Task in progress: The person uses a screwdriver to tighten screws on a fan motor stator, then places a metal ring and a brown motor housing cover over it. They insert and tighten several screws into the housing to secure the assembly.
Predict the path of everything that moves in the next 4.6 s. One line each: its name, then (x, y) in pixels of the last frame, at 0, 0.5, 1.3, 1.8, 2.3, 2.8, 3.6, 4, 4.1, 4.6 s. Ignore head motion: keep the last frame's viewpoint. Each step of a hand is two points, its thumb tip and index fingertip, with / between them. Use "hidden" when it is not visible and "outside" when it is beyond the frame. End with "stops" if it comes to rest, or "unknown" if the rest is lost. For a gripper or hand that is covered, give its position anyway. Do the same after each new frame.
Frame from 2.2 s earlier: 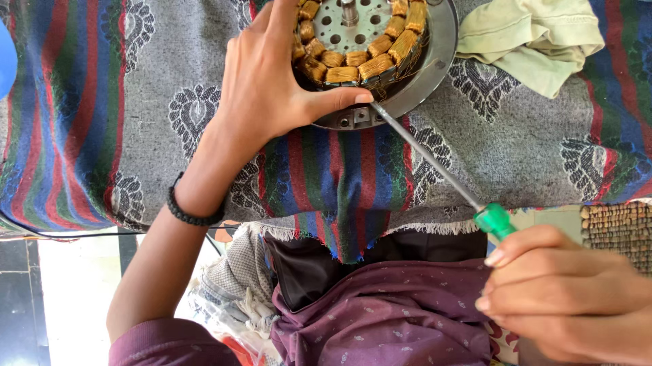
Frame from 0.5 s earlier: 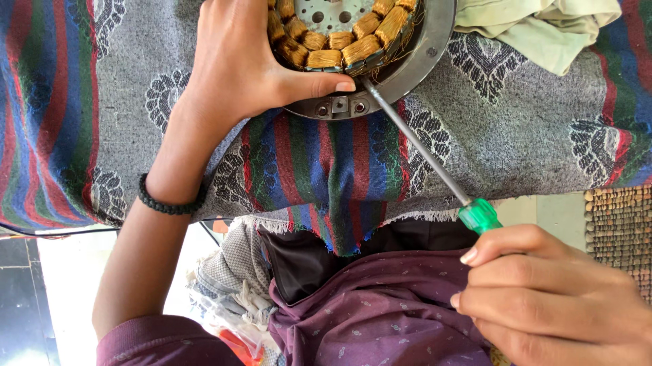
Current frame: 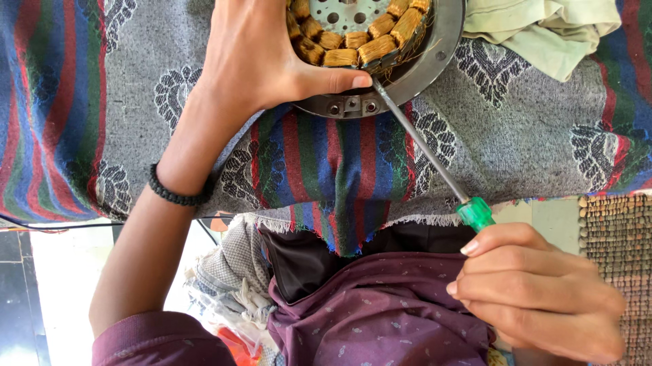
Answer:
green-handled screwdriver: (453, 186) (439, 192) (467, 184) (460, 185) (445, 202) (444, 197) (452, 191) (461, 186) (459, 185) (443, 211)
copper-wound fan stator in round metal housing: hidden (351, 12) (352, 9) (359, 20) (357, 21) (353, 11) (349, 14) (351, 17) (351, 15) (359, 32)
right hand: (469, 343)/(469, 296) (446, 305)/(445, 288) (485, 324)/(482, 290) (472, 322)/(467, 285) (460, 340)/(456, 308) (456, 334)/(459, 306) (491, 332)/(489, 296) (491, 340)/(485, 293) (479, 328)/(480, 293) (449, 334)/(454, 316)

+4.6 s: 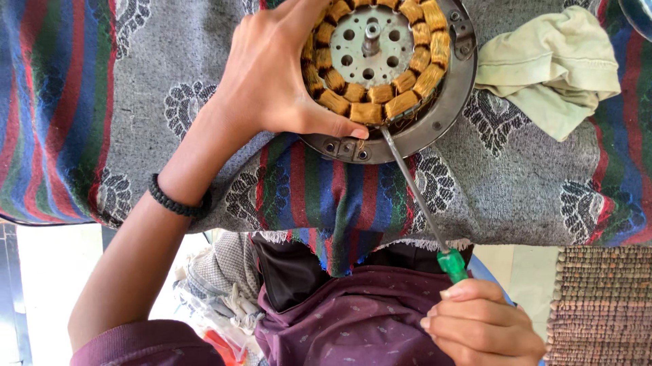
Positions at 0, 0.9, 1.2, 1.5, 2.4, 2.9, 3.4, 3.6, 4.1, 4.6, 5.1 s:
green-handled screwdriver: (437, 235) (441, 219) (445, 223) (444, 232) (452, 232) (455, 221) (437, 227) (453, 226) (466, 245) (462, 241) (436, 242)
copper-wound fan stator in round metal housing: (374, 58) (369, 43) (374, 51) (373, 55) (373, 42) (365, 46) (378, 47) (371, 46) (374, 58) stops
left hand: (353, 128)/outside (358, 120)/outside (361, 121)/outside (364, 123)/outside (358, 116)/outside (358, 118)/outside (357, 117)/outside (370, 118)/outside (361, 133)/outside (362, 129)/outside (364, 126)/outside
right hand: (435, 354)/(440, 337) (452, 359)/(450, 325) (461, 360)/(455, 326) (454, 360)/(451, 335) (451, 365)/(463, 352) outside/(469, 343) (433, 342)/(436, 328) (467, 346)/(466, 334) outside outside/(473, 361) (412, 324)/(424, 340)

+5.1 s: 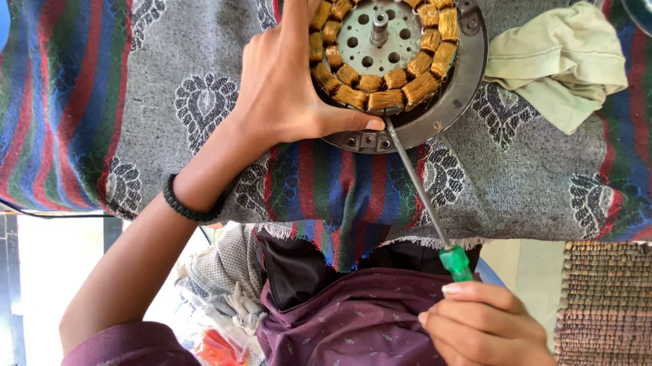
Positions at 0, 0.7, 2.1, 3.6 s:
green-handled screwdriver: (440, 233) (456, 220) (449, 215) (444, 209)
copper-wound fan stator in round metal housing: (380, 50) (379, 41) (373, 48) (385, 24)
left hand: (371, 120)/outside (364, 119)/outside (363, 114)/outside (378, 89)/outside
right hand: (416, 314)/(428, 328) (456, 358)/(459, 333) (456, 319)/(449, 315) (443, 324)/(439, 316)

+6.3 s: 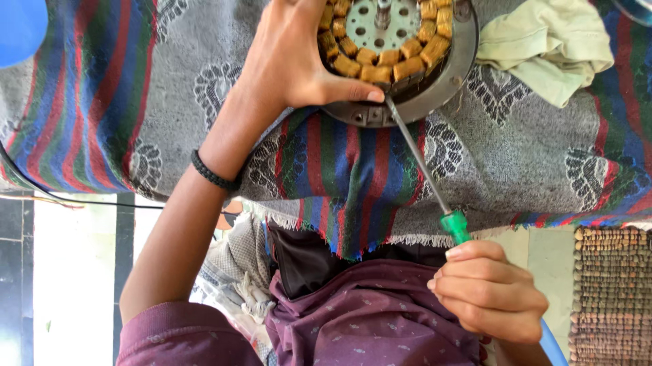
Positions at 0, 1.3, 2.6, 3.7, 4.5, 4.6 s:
green-handled screwdriver: (441, 200) hidden (461, 238) (475, 207) (463, 212) (463, 219)

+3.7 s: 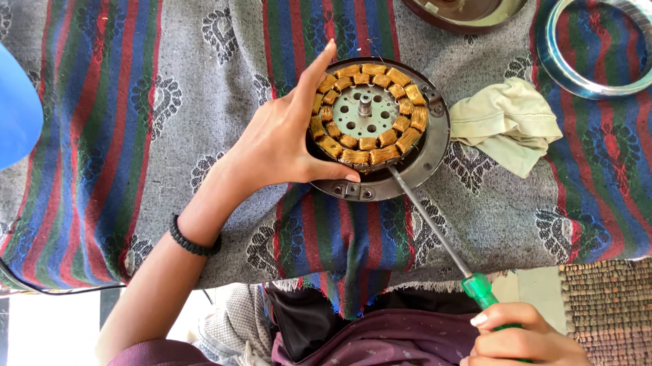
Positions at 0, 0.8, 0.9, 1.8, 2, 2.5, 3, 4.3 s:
green-handled screwdriver: (461, 263) (451, 270) (451, 274) (450, 314) (447, 315) (465, 289) (472, 283) (478, 274)
left hand: (355, 177)/(325, 42) (359, 178)/(324, 43) (359, 178)/(326, 45) (355, 183)/(330, 63) (355, 184)/(331, 65) (359, 183)/(332, 65) (358, 189)/(315, 56) (377, 179)/(323, 66)

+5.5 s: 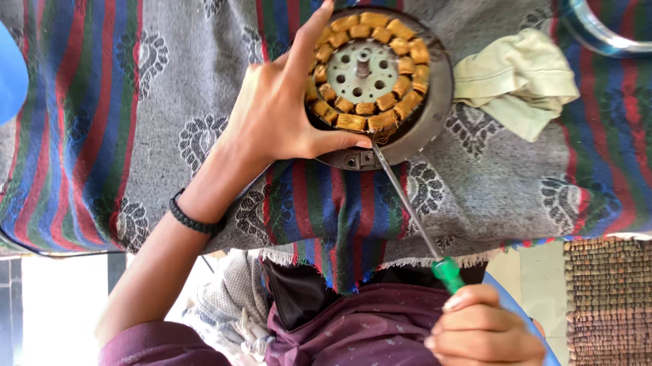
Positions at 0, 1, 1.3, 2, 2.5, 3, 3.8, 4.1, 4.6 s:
green-handled screwdriver: (432, 246) (462, 246) (457, 246) (455, 243) (454, 248) (461, 249) outside stops
left hand: (364, 144)/(316, 10) (341, 139)/(320, 8) (346, 151)/(322, 8) (351, 141)/(309, 14) (353, 142)/(305, 16) (345, 148)/(315, 1) (334, 132)/(315, 15) (333, 135)/(312, 14) (294, 71)/(277, 8)
right hand: (434, 357)/(442, 354) (473, 361)/(475, 365) (449, 356)/(453, 355) (454, 358)/(461, 358) (450, 353)/(454, 351) (503, 342)/(523, 358) outside outside (493, 94)/(490, 45)

